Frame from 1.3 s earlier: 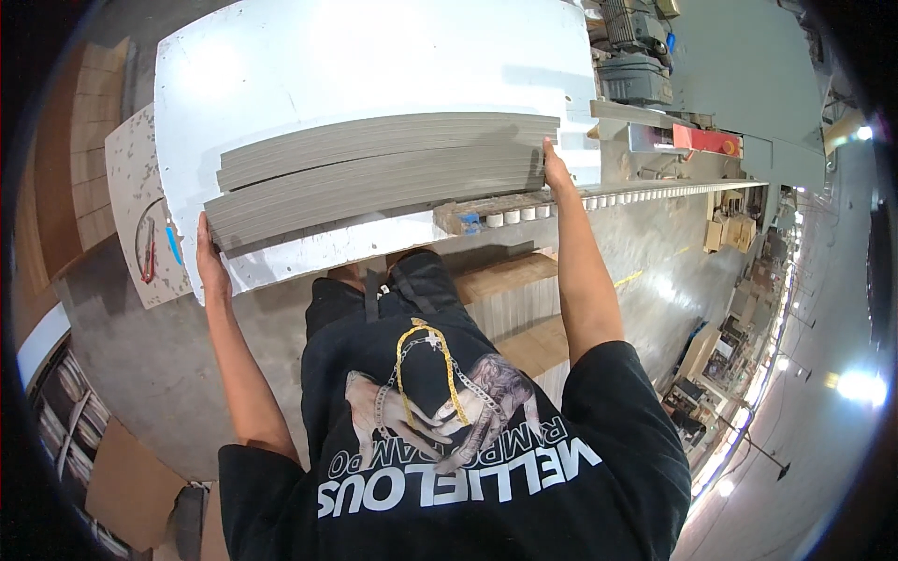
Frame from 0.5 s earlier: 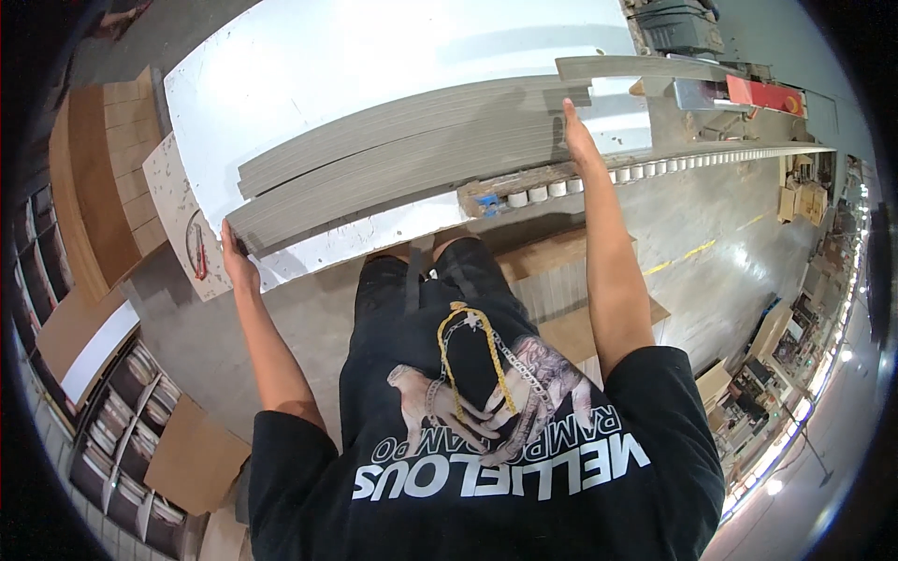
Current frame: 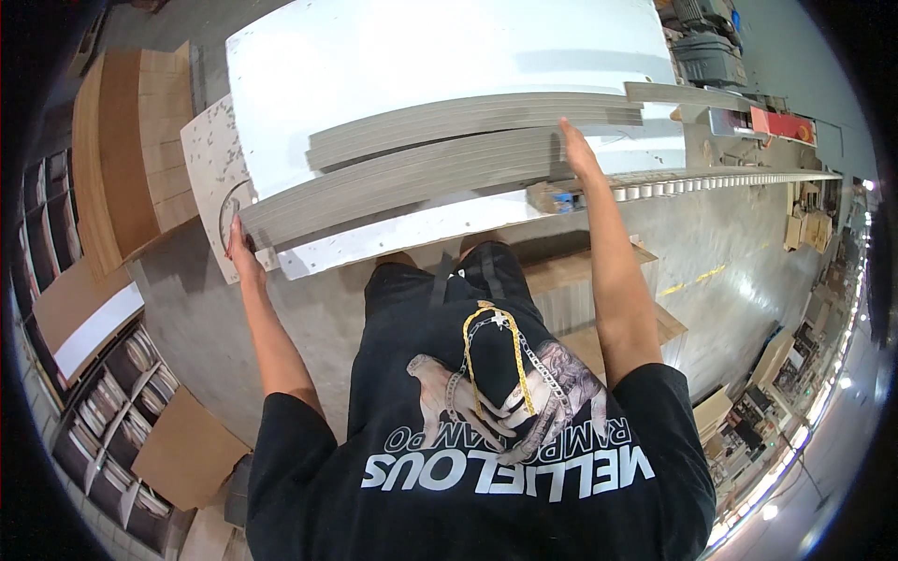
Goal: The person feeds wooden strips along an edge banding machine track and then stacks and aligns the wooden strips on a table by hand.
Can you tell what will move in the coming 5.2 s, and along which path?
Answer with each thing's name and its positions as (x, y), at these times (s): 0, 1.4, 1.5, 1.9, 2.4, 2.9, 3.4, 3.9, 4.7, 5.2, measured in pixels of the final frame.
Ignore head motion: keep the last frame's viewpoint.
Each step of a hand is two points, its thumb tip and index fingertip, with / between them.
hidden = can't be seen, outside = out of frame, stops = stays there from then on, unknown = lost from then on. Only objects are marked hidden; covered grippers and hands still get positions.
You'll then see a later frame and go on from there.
bundle of grey wooden strips: (400, 177) (350, 202) (338, 208) (357, 248) (534, 350) (486, 410) (478, 383) (492, 321) (509, 312) (512, 321)
left hand: (233, 223)/(240, 213) (279, 301)/(277, 291) (292, 296)/(294, 287) (317, 271)/(331, 254) (360, 281)/(373, 275) (431, 341)/(431, 318) (452, 337)/(449, 301) (478, 270)/(473, 252) (501, 234)/(496, 226) (499, 249)/(497, 247)
right hand: (562, 117)/(564, 126) (338, 232)/(323, 178) (327, 241)/(313, 182) (300, 281)/(373, 203) (549, 414)/(559, 380) (499, 420)/(494, 400) (488, 398)/(480, 378) (504, 340)/(499, 330) (519, 330)/(516, 320) (521, 342)/(521, 332)

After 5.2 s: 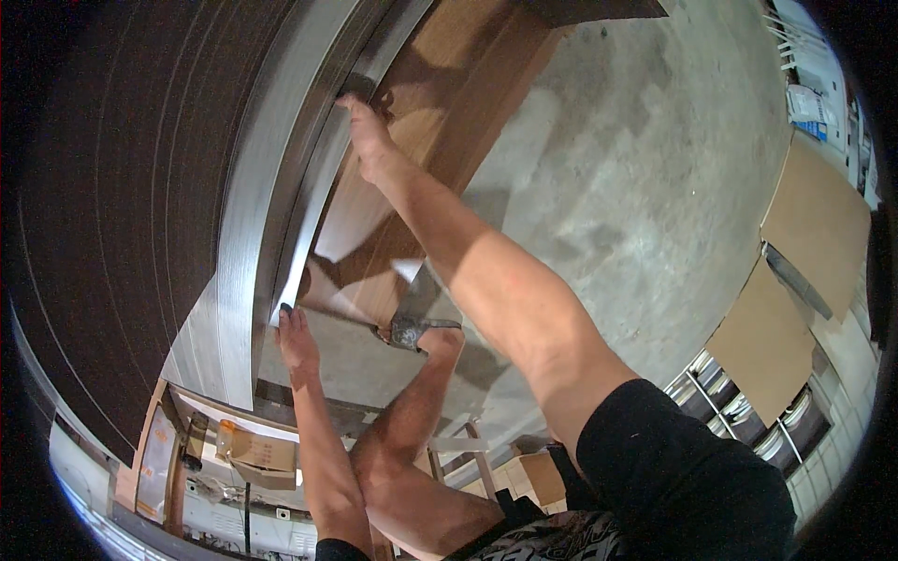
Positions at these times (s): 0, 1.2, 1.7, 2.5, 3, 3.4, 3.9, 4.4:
grey wooden strip: hidden hidden hidden (198, 541) outside outside hidden hidden
grey wooden strip: hidden hidden hidden (121, 513) (121, 513) (121, 513) (121, 513) (146, 505)
left hand: (281, 317)/(283, 309) (408, 357)/(392, 339) (399, 540)/(388, 537) (228, 554)/(228, 541) (375, 558)/(375, 554) outside outside (164, 536)/(165, 525)
right hand: (338, 100)/(328, 103) (476, 244)/(475, 242) (492, 230)/(486, 212) (440, 472)/(437, 439) outside (288, 558)/(289, 531) (318, 537)/(319, 521) outside/(308, 542)

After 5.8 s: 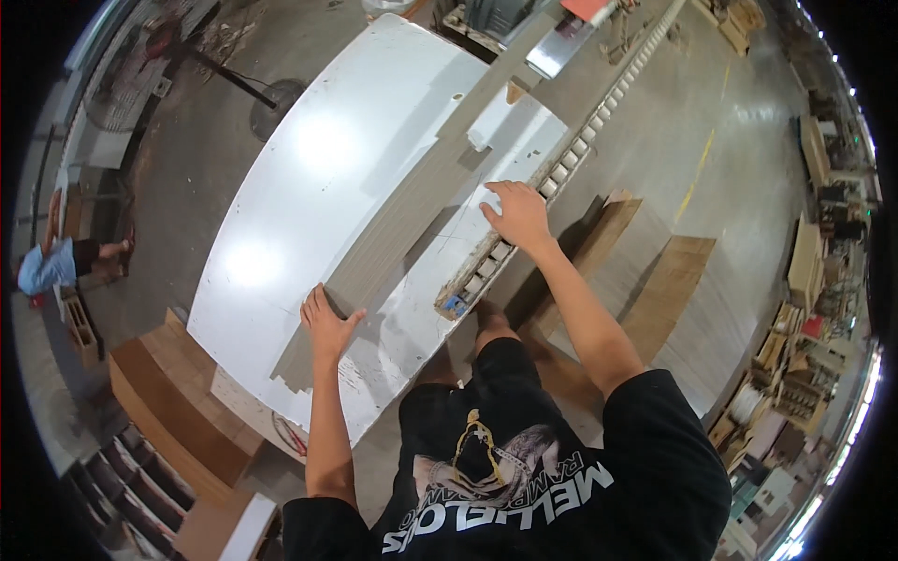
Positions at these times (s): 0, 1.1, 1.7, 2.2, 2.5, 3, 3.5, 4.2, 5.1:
stack of grey wooden strips: (376, 252) (414, 218) (386, 243) (378, 246) (374, 250) (381, 245) (379, 251) (372, 257) (363, 268)
grey wooden strip: (502, 70) (420, 90) (358, 216) (361, 233) hidden hidden hidden hidden hidden
left hand: (361, 313)/(320, 284) (333, 199)/(315, 197) (290, 313)/(286, 315) (328, 312)/(303, 307) (323, 317)/(299, 313) (325, 309)/(301, 305) (321, 318)/(298, 313) (281, 383)/(277, 378) (281, 384)/(275, 371)
right hand: (485, 206)/(490, 188) (481, 201)/(487, 178) (470, 136)/(469, 134) (479, 116)/(485, 113) (460, 123)/(466, 123) (459, 122)/(470, 109) (473, 110)/(482, 118) (470, 115)/(459, 118) (476, 108)/(460, 117)

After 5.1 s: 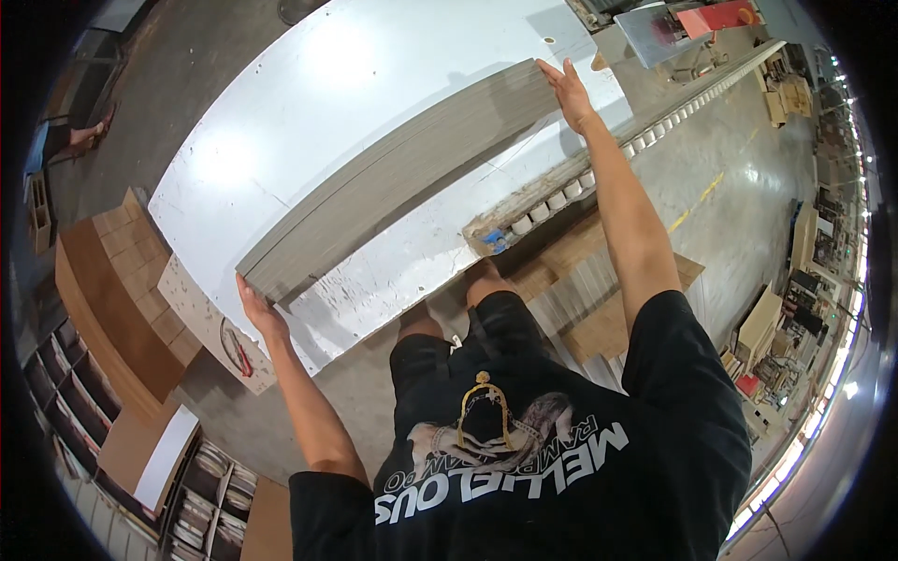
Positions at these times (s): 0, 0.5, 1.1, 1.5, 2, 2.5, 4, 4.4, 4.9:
stack of grey wooden strips: (393, 171) (391, 173) (388, 168) (384, 173) (389, 199) (375, 235) (362, 232) (359, 234) (343, 259)
left hand: (246, 288)/(241, 271) (246, 287)/(239, 270) (283, 302)/(225, 270) (286, 295)/(243, 245) (296, 327)/(257, 289) (304, 351)/(268, 326) (307, 301)/(281, 285) (314, 310)/(294, 290) (367, 338)/(349, 312)
right hand: (568, 60)/(539, 61) (561, 61)/(536, 59) (571, 97)/(567, 84) (532, 288)/(532, 276) (438, 262)/(428, 249) (406, 228)/(398, 220) (351, 280)/(394, 263) (361, 285)/(410, 271) (376, 285)/(411, 272)

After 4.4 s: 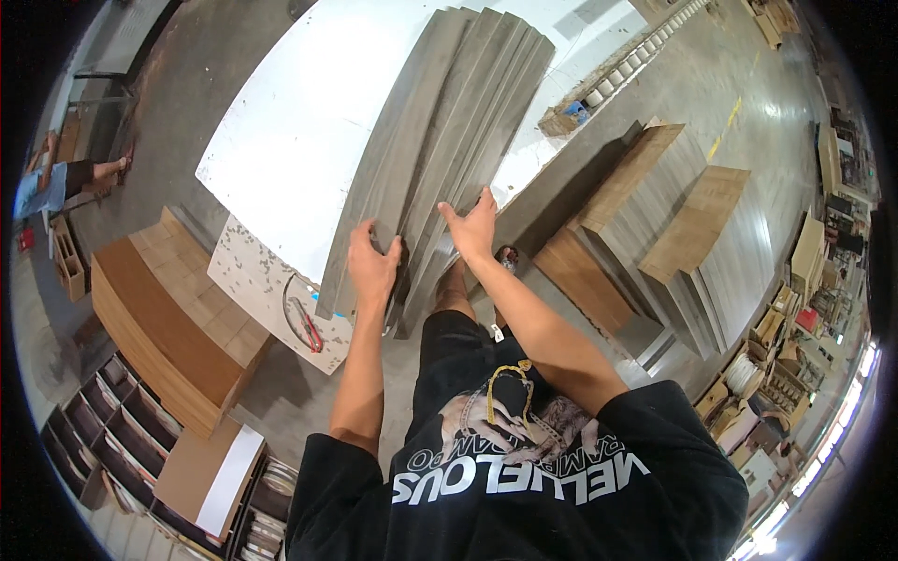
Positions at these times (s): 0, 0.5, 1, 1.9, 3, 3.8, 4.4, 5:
stack of grey wooden strips: (435, 147) (426, 168) (422, 177) (421, 177) (431, 191) (426, 195) (457, 203) (454, 197)
left hand: (394, 239)/(370, 222) (458, 257)/(435, 230) (449, 266)/(415, 240) (359, 228)/(336, 219) (408, 265)/(386, 226) (413, 255)/(396, 232) (393, 232)/(369, 212) (400, 247)/(392, 238)
right hand: (442, 206)/(489, 188) (461, 195)/(490, 190) (456, 203)/(480, 187) (464, 222)/(436, 202) (469, 236)/(440, 219) (467, 238)/(420, 209) stops

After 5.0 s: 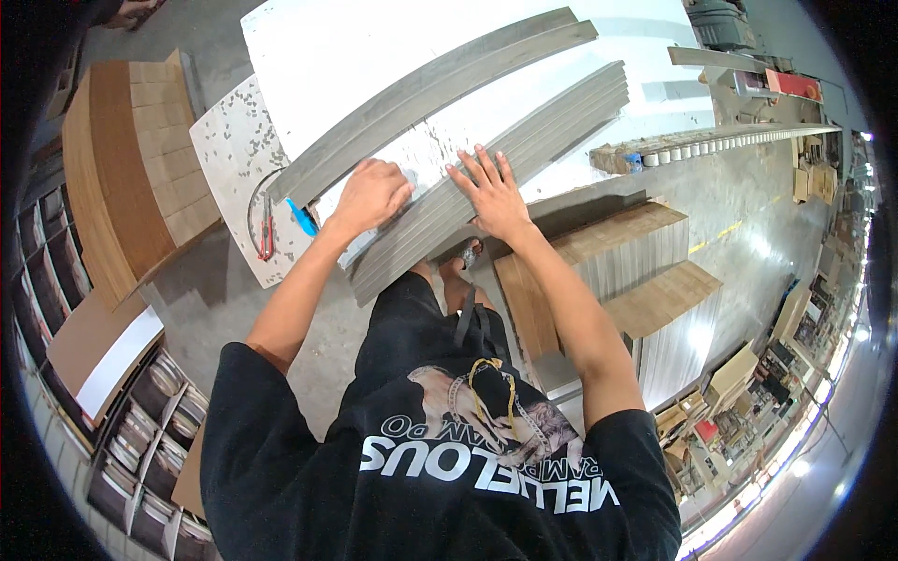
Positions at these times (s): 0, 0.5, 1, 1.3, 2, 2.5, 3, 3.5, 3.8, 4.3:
stack of grey wooden strips: (484, 171) (500, 163) (504, 164) (498, 161) (468, 156) (442, 146) (434, 151) (417, 156) (421, 155) (417, 141)
left hand: (411, 191)/(406, 178) (382, 116)/(378, 94) (401, 171)/(391, 143) (372, 110)/(363, 78) (415, 193)/(401, 167) (253, 234)/(242, 222) (252, 234)/(254, 212) (244, 242)/(256, 221) (259, 283)/(266, 276) (387, 249)/(377, 230)
right hand: (475, 219)/(449, 166) (470, 215)/(448, 164) (470, 208)/(446, 164) (464, 215)/(447, 163) (446, 218)/(421, 153) (476, 122)/(515, 81) (626, 74)/(606, 77) (553, 87)/(588, 54) (433, 185)/(396, 124) (401, 183)/(377, 112)

